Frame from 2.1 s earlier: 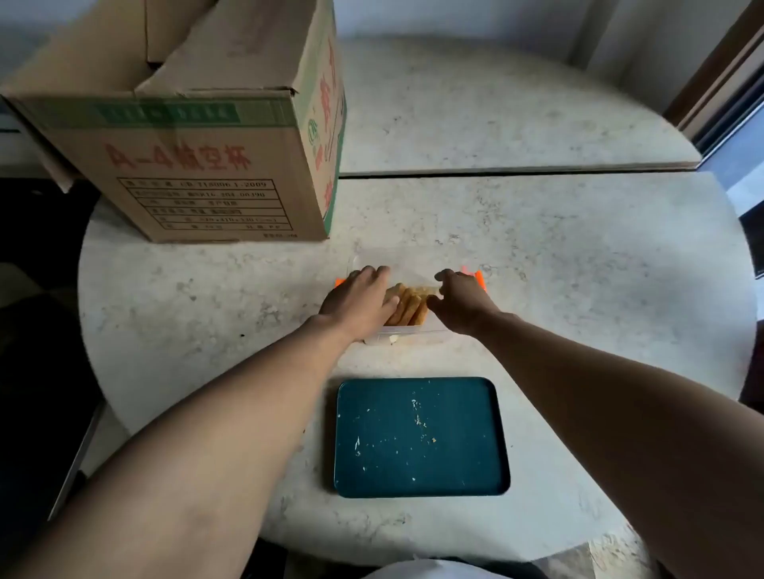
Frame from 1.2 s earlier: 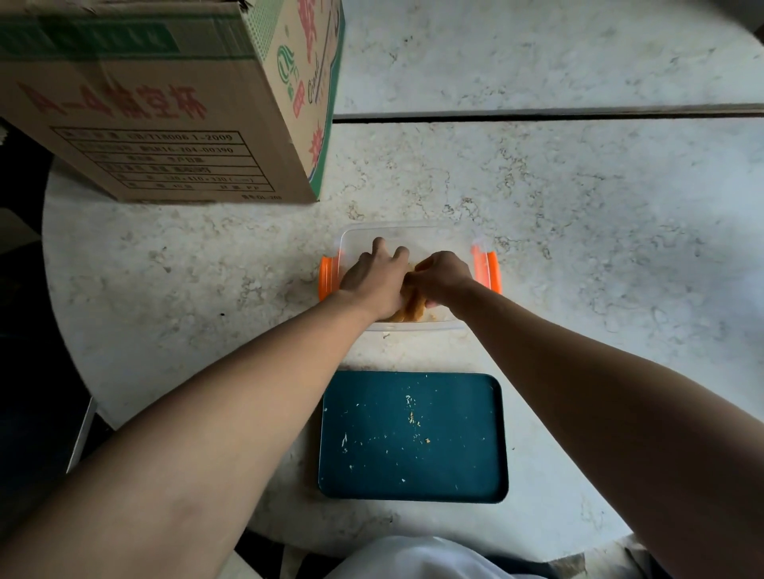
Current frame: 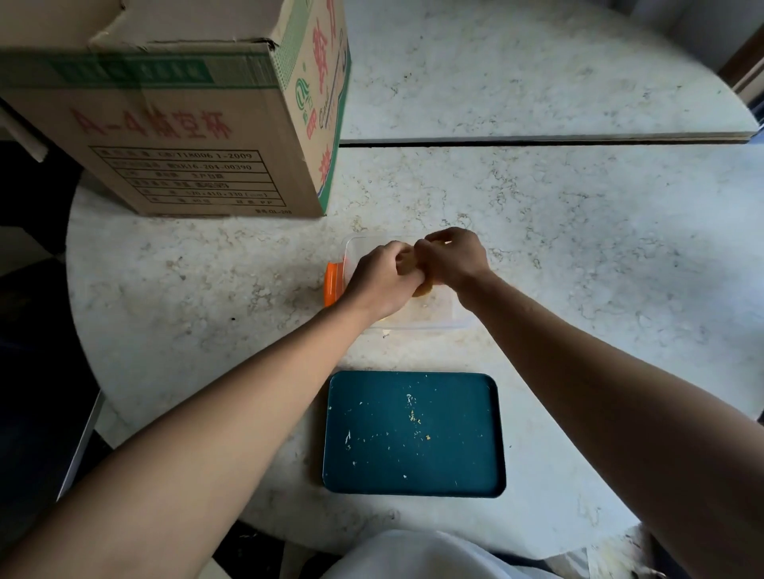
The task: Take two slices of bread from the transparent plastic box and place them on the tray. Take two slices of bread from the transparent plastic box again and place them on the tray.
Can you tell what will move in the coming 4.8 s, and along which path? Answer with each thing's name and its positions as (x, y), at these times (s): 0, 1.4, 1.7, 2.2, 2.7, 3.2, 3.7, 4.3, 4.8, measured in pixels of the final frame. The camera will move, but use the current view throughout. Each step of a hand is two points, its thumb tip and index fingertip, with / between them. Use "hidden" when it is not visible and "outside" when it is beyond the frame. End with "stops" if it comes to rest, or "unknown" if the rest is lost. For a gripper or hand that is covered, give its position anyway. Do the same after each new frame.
browned bread slice: (421, 284) (464, 399) (457, 406) stops
pale bread slice: hidden (360, 278) (360, 278) (360, 278) hidden hidden hidden (367, 385) (374, 447)
pale bread slice: hidden (374, 300) (374, 300) (374, 300) (374, 300) (395, 292) (405, 292) (453, 399) (459, 461)
left hand: (424, 267)/(418, 255) (334, 397)/(343, 387) (345, 403)/(350, 392) (349, 370)/(348, 381) (355, 279)/(363, 273) (376, 276)/(374, 272) (373, 282)/(384, 259) (346, 384)/(338, 356) (358, 443)/(351, 419)
right hand: (421, 250)/(425, 249) (486, 385)/(481, 371) (475, 392)/(472, 380) (468, 363)/(469, 352) (371, 271)/(385, 301) (394, 283)/(401, 300) (412, 289)/(415, 291) (485, 384)/(467, 377) (481, 443)/(483, 439)

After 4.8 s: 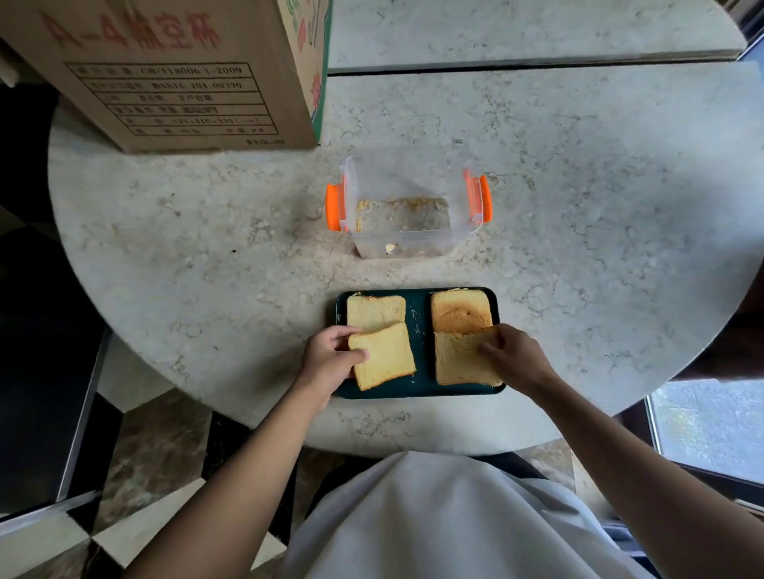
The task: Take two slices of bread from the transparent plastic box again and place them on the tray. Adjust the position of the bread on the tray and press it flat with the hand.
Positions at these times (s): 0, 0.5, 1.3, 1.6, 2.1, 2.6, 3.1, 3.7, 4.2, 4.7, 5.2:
pale bread slice: (383, 356) (382, 353) (388, 346) (388, 346) (376, 348) (379, 368) (377, 368) (386, 365) (368, 367) stops
left hand: (368, 351)/(360, 332) (361, 333)/(345, 312) (370, 333)/(354, 307) (375, 345)/(355, 313) (361, 358)/(342, 329) (365, 371)/(349, 347) (362, 383)/(361, 353) (381, 371)/(378, 343) (434, 320)/(433, 311) (444, 319)/(451, 313) (446, 354)/(440, 342)
right hand: (484, 345)/(485, 343) (450, 325)/(452, 313) (393, 307)/(398, 326) (391, 307)/(395, 324) (398, 331)/(401, 342) (399, 356)/(401, 367) (389, 357)/(395, 347) (410, 339)/(414, 339) (476, 314)/(487, 303) (489, 317)/(499, 306) (494, 340)/(498, 330)

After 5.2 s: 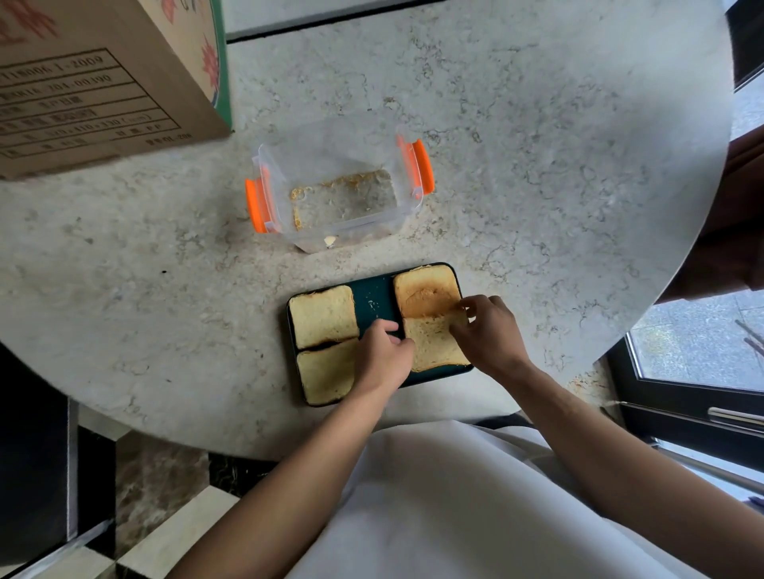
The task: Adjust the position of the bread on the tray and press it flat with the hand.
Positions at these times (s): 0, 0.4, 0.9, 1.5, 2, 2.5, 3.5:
pale bread slice: (436, 341) (435, 349) (431, 347) (427, 348) (420, 353) (431, 356) (431, 356)
left hand: (410, 343)/(403, 329) (418, 350)/(407, 336) (417, 352)/(409, 329) (418, 345)/(409, 329) (395, 345)/(388, 324) (352, 344)/(320, 306) (386, 346)/(346, 304)
right hand: (457, 319)/(461, 305) (456, 325)/(459, 317) (451, 362)/(458, 330) (443, 362)/(445, 328) (428, 353)/(429, 323) (390, 328)/(400, 279) (407, 343)/(407, 292)

